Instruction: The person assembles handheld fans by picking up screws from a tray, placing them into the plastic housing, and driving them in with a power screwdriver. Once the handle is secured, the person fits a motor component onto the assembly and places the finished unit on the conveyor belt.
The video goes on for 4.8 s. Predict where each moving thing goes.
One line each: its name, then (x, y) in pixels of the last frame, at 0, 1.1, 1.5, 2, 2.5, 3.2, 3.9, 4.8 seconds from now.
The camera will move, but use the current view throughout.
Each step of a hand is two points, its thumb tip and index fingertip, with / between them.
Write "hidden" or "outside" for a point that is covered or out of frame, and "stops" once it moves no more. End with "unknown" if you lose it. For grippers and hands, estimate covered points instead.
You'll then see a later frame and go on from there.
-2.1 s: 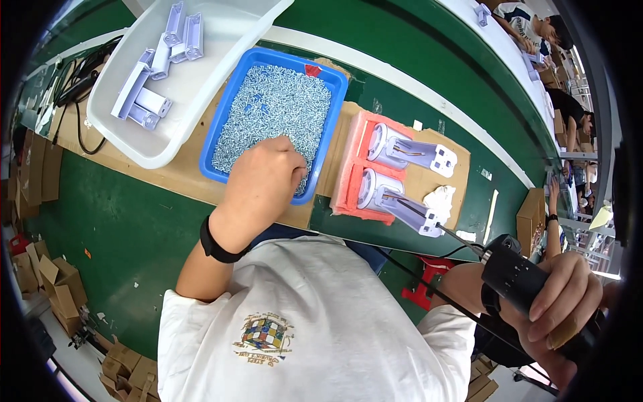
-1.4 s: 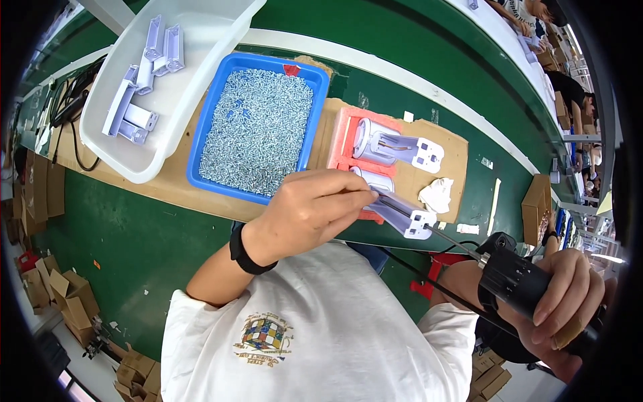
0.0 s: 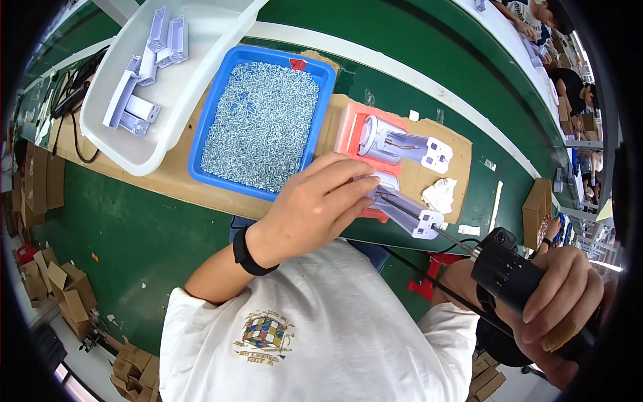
black power screwdriver: (522, 288) (518, 263) (561, 312) (568, 261) (566, 253) (563, 249) (566, 191) (571, 171)
lavender fan with handle: (402, 209) (403, 200) (391, 201) stops
left hand: (365, 204)/(375, 186) (363, 199)/(368, 183) (338, 181)/(341, 162) (279, 158)/(282, 150) (314, 163)/(315, 154) (291, 148)/(295, 135) outside outside

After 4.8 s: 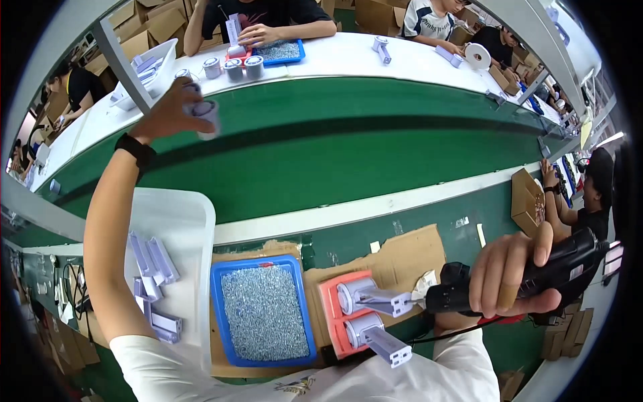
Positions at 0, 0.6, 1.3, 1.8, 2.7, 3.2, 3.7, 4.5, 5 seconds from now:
black power screwdriver: (507, 281) (519, 317) (504, 324) (502, 307) (521, 284) (522, 280) (526, 275) (515, 295) (497, 313)
lavender fan with handle: (372, 298) (372, 298) (372, 298) (372, 298) (382, 304) (382, 304) (382, 304) (387, 302) (389, 302)
round lavender fan head: (206, 118) (370, 239) stops
round lavender fan head: (189, 92) (346, 220) (340, 216) stops
left hand: (203, 130)/(193, 108) (371, 257)/(351, 213) (284, 324)/(278, 322) (329, 327)/(332, 322) (352, 312)/(354, 306) unknown
right hand: (552, 299)/(542, 251) (548, 329)/(538, 266) (544, 344)/(546, 278) (553, 349)/(563, 290) (577, 304)/(567, 287) (580, 303)/(568, 288) (580, 295)/(569, 282) (568, 341)/(561, 317) (566, 346)/(567, 314)

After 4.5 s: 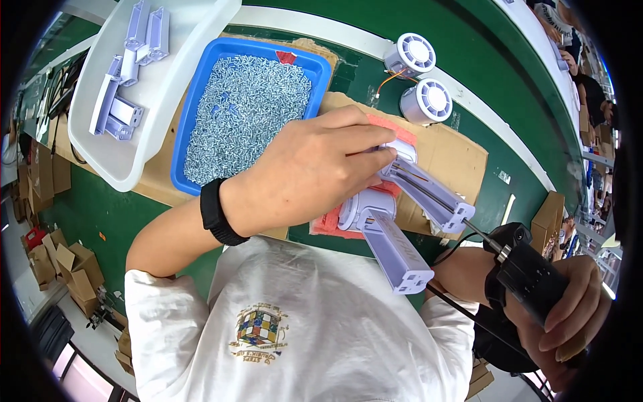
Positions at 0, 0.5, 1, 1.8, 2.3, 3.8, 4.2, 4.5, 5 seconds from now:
black power screwdriver: (543, 291) (541, 294) (542, 292) (525, 298) (538, 323) (541, 309) (542, 303) (541, 301) (528, 312)
lavender fan with handle: (422, 187) (423, 188) (422, 187) (421, 184) (408, 173) (408, 173) (409, 178) (412, 178) (419, 192)

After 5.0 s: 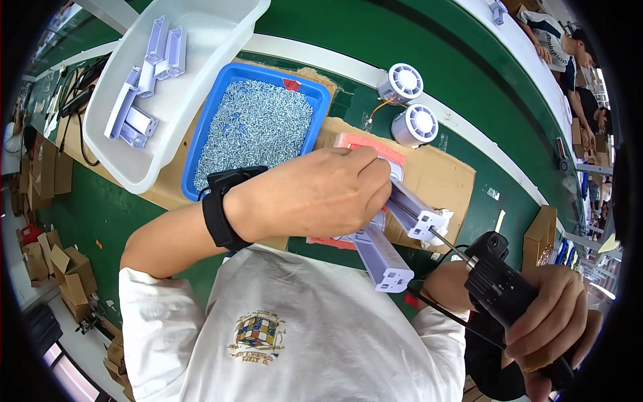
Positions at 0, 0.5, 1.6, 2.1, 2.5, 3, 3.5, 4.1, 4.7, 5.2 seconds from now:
black power screwdriver: (514, 305) hidden (520, 310) (520, 308) (520, 301) (518, 298) (518, 281) (535, 307) (542, 315) (540, 307)
lavender fan with handle: (406, 205) (405, 201) (407, 203) (415, 203) (416, 202) (416, 202) (416, 197) (391, 189) stops
left hand: (347, 197)/(367, 176) (349, 185)/(368, 168) (356, 189)/(377, 166) (357, 187)/(377, 167) (369, 179)/(365, 171) (370, 181)/(367, 171) (366, 184)/(373, 169) (271, 164)/(272, 155) (271, 164)/(269, 159) (306, 161)/(307, 152)

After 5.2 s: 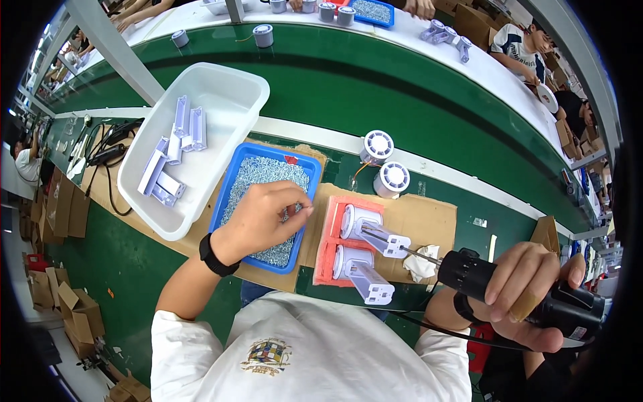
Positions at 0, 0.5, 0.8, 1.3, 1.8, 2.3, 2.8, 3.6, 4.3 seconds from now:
black power screwdriver: (507, 288) (508, 285) (506, 284) (503, 289) (492, 289) (485, 283) (493, 273) (416, 255) (430, 219)
lavender fan with handle: (362, 274) (362, 274) (362, 274) (362, 274) (362, 274) (362, 274) (362, 274) (362, 274) (446, 176)
lavender fan with handle: (374, 231) (376, 232) (379, 233) (384, 237) (390, 237) (387, 234) (385, 227) (372, 221) (448, 142)
left hand: (306, 216)/(305, 208) (349, 228)/(352, 218) (346, 232)/(355, 219) (350, 236)/(360, 216) (351, 238)/(362, 214) (349, 235)/(357, 218) (352, 234)/(359, 215) (329, 279)/(334, 240) (328, 278)/(333, 241)
right hand: (542, 354)/(575, 273) (550, 347)/(573, 279) (549, 347)/(571, 281) (539, 363)/(568, 298) (527, 370)/(557, 297) (518, 368)/(553, 289) (520, 386)/(570, 276) (413, 259)/(403, 244) (479, 187)/(491, 157)

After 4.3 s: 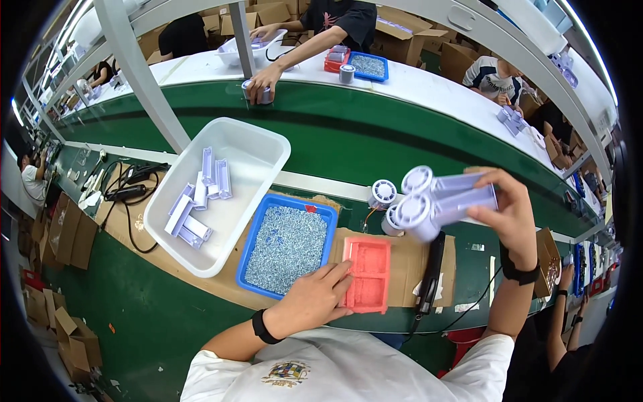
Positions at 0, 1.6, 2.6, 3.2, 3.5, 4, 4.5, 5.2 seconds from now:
lavender fan with handle: (440, 210) (462, 197) stops
lavender fan with handle: (440, 183) (462, 179) stops
round lavender fan head: (393, 222) (439, 238) (385, 296) (396, 302) (397, 308) (396, 315) (398, 314) (397, 299)
lavender handle housing: (223, 179) (223, 179) (315, 253) (333, 283) (336, 290) (333, 299) (336, 307) (395, 354)
left hand: (348, 310)/(351, 277) (220, 194)/(216, 197) (294, 241)/(327, 231) (350, 302)/(338, 251) (357, 314)/(346, 259) (360, 325)/(347, 270) (363, 332)/(345, 288) (390, 339)/(383, 285)
right hand: (467, 214)/(474, 189) (424, 259)/(441, 219) (380, 316)/(374, 275) (382, 338)/(397, 269) (386, 341)/(400, 275) (385, 348)/(400, 280) (385, 349)/(399, 281) (374, 333)/(402, 276)

